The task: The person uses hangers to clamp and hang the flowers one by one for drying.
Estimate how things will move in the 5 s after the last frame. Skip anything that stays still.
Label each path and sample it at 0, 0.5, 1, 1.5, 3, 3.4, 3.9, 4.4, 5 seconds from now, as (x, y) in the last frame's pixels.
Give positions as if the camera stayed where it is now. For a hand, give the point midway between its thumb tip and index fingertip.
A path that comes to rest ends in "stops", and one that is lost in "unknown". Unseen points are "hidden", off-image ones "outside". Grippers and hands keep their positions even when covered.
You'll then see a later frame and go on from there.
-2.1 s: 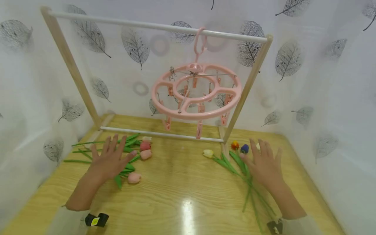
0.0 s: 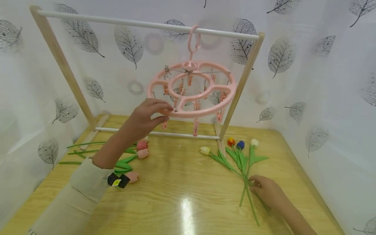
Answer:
yellow tulip: (231, 168) (231, 168) (230, 165) (226, 160) (205, 155) (211, 154) (207, 154) (196, 156) (192, 149)
left hand: (170, 116) (169, 115) (167, 114) (167, 114) (208, 154) (212, 155) (210, 155) (207, 150) (194, 138)
right hand: (249, 186) (251, 186) (253, 181) (251, 174) (220, 156) (219, 155) (216, 153) (218, 153) (195, 154)

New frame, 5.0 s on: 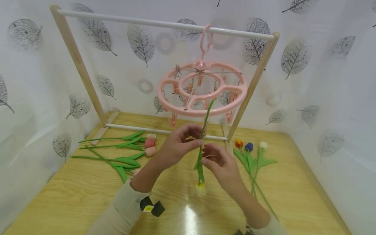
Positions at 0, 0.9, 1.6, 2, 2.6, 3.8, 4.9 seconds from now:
yellow tulip: (201, 149) (213, 150) (220, 144) (218, 139) (212, 135) (212, 132) (197, 132)
left hand: (203, 138) (200, 132) (204, 121) (201, 124) (197, 125) (199, 127) (188, 126)
right hand: (204, 154) (210, 150) (219, 143) (217, 136) (211, 132) (208, 133) (211, 135)

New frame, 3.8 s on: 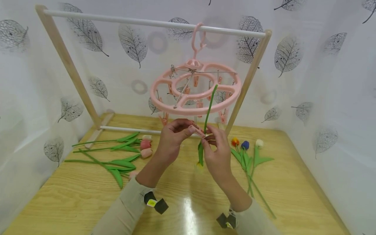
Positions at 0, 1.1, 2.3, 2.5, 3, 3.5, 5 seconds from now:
yellow tulip: (204, 133) (188, 134) stops
blue tulip: (247, 175) (247, 175) (247, 175) (247, 175) (250, 179) (250, 180) (226, 184)
left hand: (193, 127) (182, 126) (203, 115) (203, 116) (201, 116) (201, 116) (203, 137)
right hand: (203, 133) (206, 135) (254, 167) (253, 174) (250, 181) (251, 180) (233, 191)

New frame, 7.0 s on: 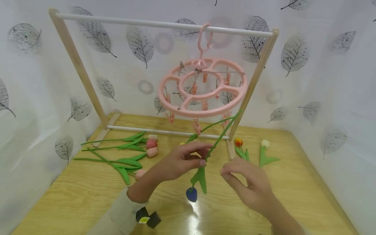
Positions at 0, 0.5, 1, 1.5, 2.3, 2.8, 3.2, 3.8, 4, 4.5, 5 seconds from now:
blue tulip: (205, 160) (200, 153) (201, 151) (202, 153) (202, 156) (211, 158) (229, 151) (234, 147) stops
left hand: (209, 156) (203, 145) (203, 146) (205, 147) (202, 144) (197, 124) (214, 112) (205, 114) (197, 113) (179, 112) (171, 109)
right hand: (224, 176) (205, 153) (202, 151) (202, 151) (202, 151) (210, 148) (230, 140) (237, 136) stops

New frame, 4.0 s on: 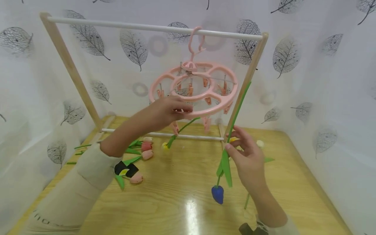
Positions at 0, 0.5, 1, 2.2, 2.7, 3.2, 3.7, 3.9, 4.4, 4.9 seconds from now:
blue tulip: (226, 148) (226, 146) (226, 146) (224, 146) (225, 147) (225, 148) (222, 148) (220, 149) (210, 144) (207, 141)
left hand: (190, 115) (172, 114) (164, 112) (148, 112) (190, 134) (191, 119) (197, 123) (196, 125) (194, 127) (192, 126)
right hand: (229, 137) (228, 136) (228, 136) (227, 137) (227, 137) (226, 138) (223, 139) (220, 139) (212, 133) (208, 133)

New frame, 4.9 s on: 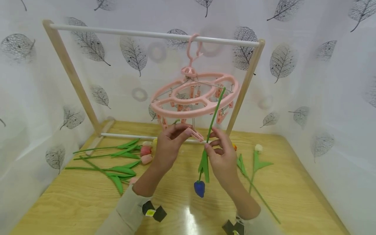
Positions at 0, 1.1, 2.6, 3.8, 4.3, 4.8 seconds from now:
blue tulip: (206, 145) (203, 145) (194, 139) stops
left hand: (191, 130) (194, 132) (192, 130) (179, 138) (158, 114) (163, 116)
right hand: (207, 136) (203, 139) (206, 138) (219, 141) (254, 161) (255, 184)

